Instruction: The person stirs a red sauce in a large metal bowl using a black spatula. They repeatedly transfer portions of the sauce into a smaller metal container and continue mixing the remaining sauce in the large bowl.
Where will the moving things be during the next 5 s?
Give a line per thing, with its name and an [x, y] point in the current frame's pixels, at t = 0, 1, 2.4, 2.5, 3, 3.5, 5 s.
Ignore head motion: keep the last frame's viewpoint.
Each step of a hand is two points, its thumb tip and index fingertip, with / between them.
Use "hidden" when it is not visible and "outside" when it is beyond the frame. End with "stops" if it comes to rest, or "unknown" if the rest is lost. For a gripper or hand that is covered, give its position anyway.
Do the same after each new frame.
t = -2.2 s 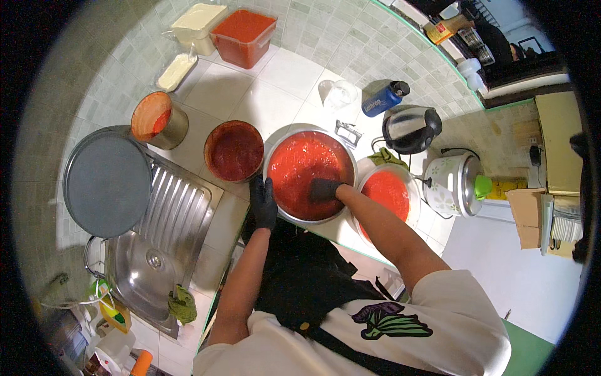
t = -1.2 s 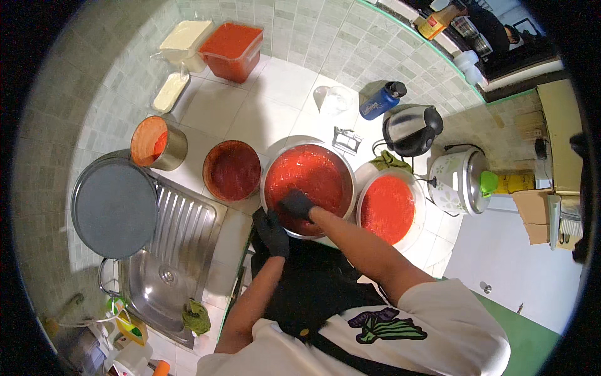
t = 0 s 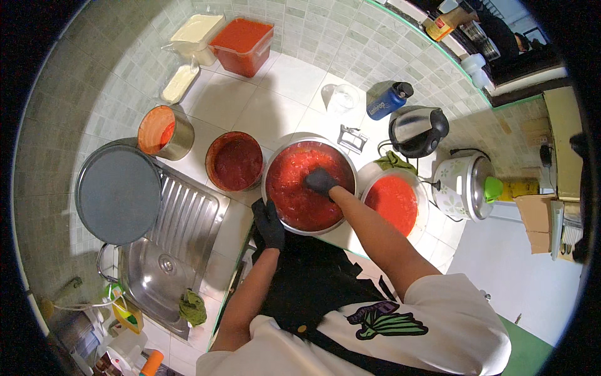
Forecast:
right hand: [305, 182]/[307, 183] [295, 194]/[297, 193] [241, 172]/[235, 161] [247, 174]/[242, 164] [239, 168]/[235, 160] [236, 170]/[234, 161] [318, 187]/[313, 177]

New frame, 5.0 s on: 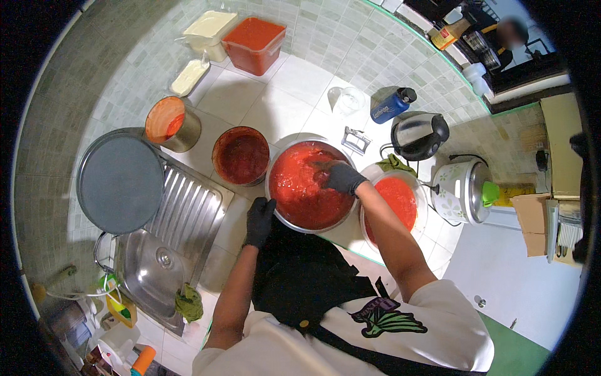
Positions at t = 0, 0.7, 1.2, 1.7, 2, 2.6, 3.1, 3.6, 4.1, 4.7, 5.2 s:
left hand: [274, 201]/[267, 207] [274, 202]/[269, 208] [274, 198]/[268, 205] [273, 197]/[268, 202] [272, 197]/[267, 203] [272, 196]/[267, 201] [272, 192]/[268, 198] [272, 194]/[267, 197] [271, 194]/[263, 191] stops
right hand: [321, 185]/[316, 175] [303, 188]/[307, 187] [311, 192]/[314, 193] [296, 186]/[298, 186] [295, 182]/[297, 180] [298, 174]/[300, 174] [295, 191]/[295, 190] [296, 203]/[300, 204] [292, 210]/[294, 208] [291, 191]/[292, 191] [293, 209]/[296, 208]

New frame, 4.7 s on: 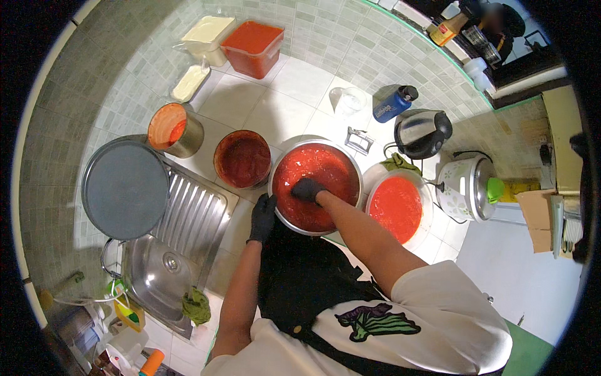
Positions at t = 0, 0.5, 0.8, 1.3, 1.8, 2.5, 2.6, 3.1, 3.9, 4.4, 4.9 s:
left hand: [274, 196]/[270, 192] [274, 197]/[270, 194] [273, 197]/[267, 192] [276, 200]/[269, 195] [278, 200]/[275, 200] [278, 201]/[276, 205] [278, 198]/[276, 202] [278, 198]/[278, 201] [281, 193]/[281, 195] [289, 198]/[287, 199] [285, 197]/[286, 204]
right hand: [296, 193]/[297, 193] [299, 211]/[301, 210] [295, 207]/[298, 205] [311, 202]/[312, 202] [312, 192]/[314, 190] [313, 205]/[317, 206] [309, 204]/[311, 205] [302, 211]/[304, 210] [293, 173]/[291, 171] [245, 169]/[245, 154] [257, 165]/[254, 151]

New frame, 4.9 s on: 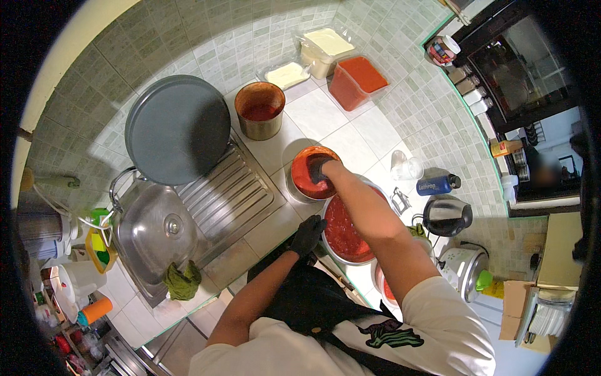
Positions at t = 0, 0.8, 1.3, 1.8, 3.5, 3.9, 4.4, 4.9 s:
handful of red peeled tomatoes: hidden [310, 167] [343, 168] hidden hidden hidden hidden hidden
left hand: [325, 221]/[320, 226] [325, 220]/[322, 223] [321, 221]/[319, 224] [316, 223]/[309, 219] [318, 222]/[314, 226] [316, 223]/[309, 219] [312, 222]/[307, 221] [316, 219]/[310, 216]
right hand: [307, 181]/[307, 167] [313, 176]/[316, 168] [342, 182]/[341, 163] [361, 225]/[360, 216] [332, 228]/[331, 228] [323, 231]/[323, 231] [313, 232]/[313, 233] [318, 226]/[317, 225]

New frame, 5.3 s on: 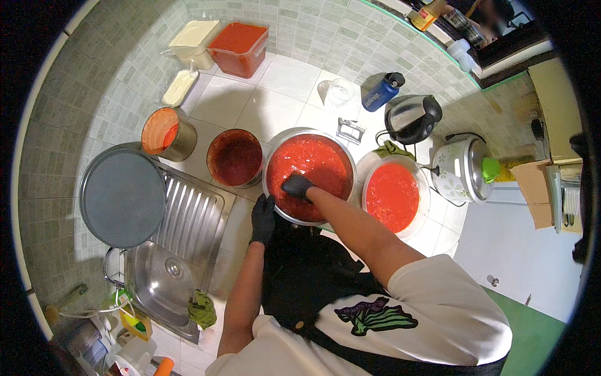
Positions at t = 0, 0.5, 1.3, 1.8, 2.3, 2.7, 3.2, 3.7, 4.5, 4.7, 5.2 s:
right hand: [284, 192]/[287, 191] [291, 195]/[293, 196] [307, 197]/[311, 196] [314, 195]/[318, 194] [303, 181]/[307, 180] [296, 185]/[297, 182] [299, 184]/[301, 183] [297, 191]/[298, 190] [304, 199]/[306, 199] [303, 198]/[306, 197] [305, 189]/[301, 187]

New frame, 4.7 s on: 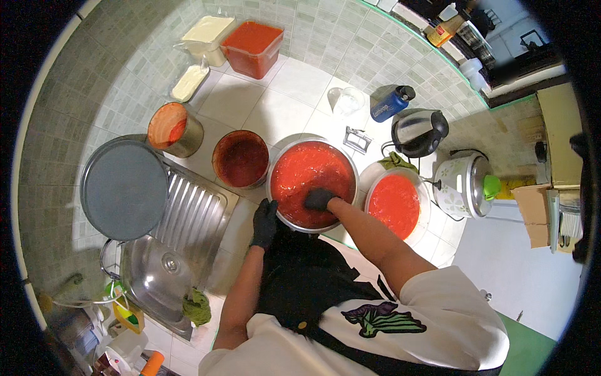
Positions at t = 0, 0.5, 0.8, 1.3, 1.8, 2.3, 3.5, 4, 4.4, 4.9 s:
handful of red peeled tomatoes: hidden hidden hidden hidden hidden hidden [264, 168] [265, 168] [240, 160] [246, 156]
left hand: [276, 201]/[271, 198] [277, 198]/[278, 200] [280, 199]/[283, 200] [286, 201]/[287, 200] [288, 202]/[288, 207] [261, 200]/[236, 194] [263, 182]/[224, 164] [263, 185]/[224, 164] [262, 185]/[222, 167] [276, 208]/[273, 202]
right hand: [304, 203]/[307, 202] [309, 195]/[305, 192] [310, 191]/[307, 186] [257, 162]/[254, 159] [243, 161]/[245, 155] [247, 167]/[246, 158] [247, 166]/[246, 167] [242, 157]/[237, 161] [247, 173]/[247, 165] [250, 169]/[248, 155]

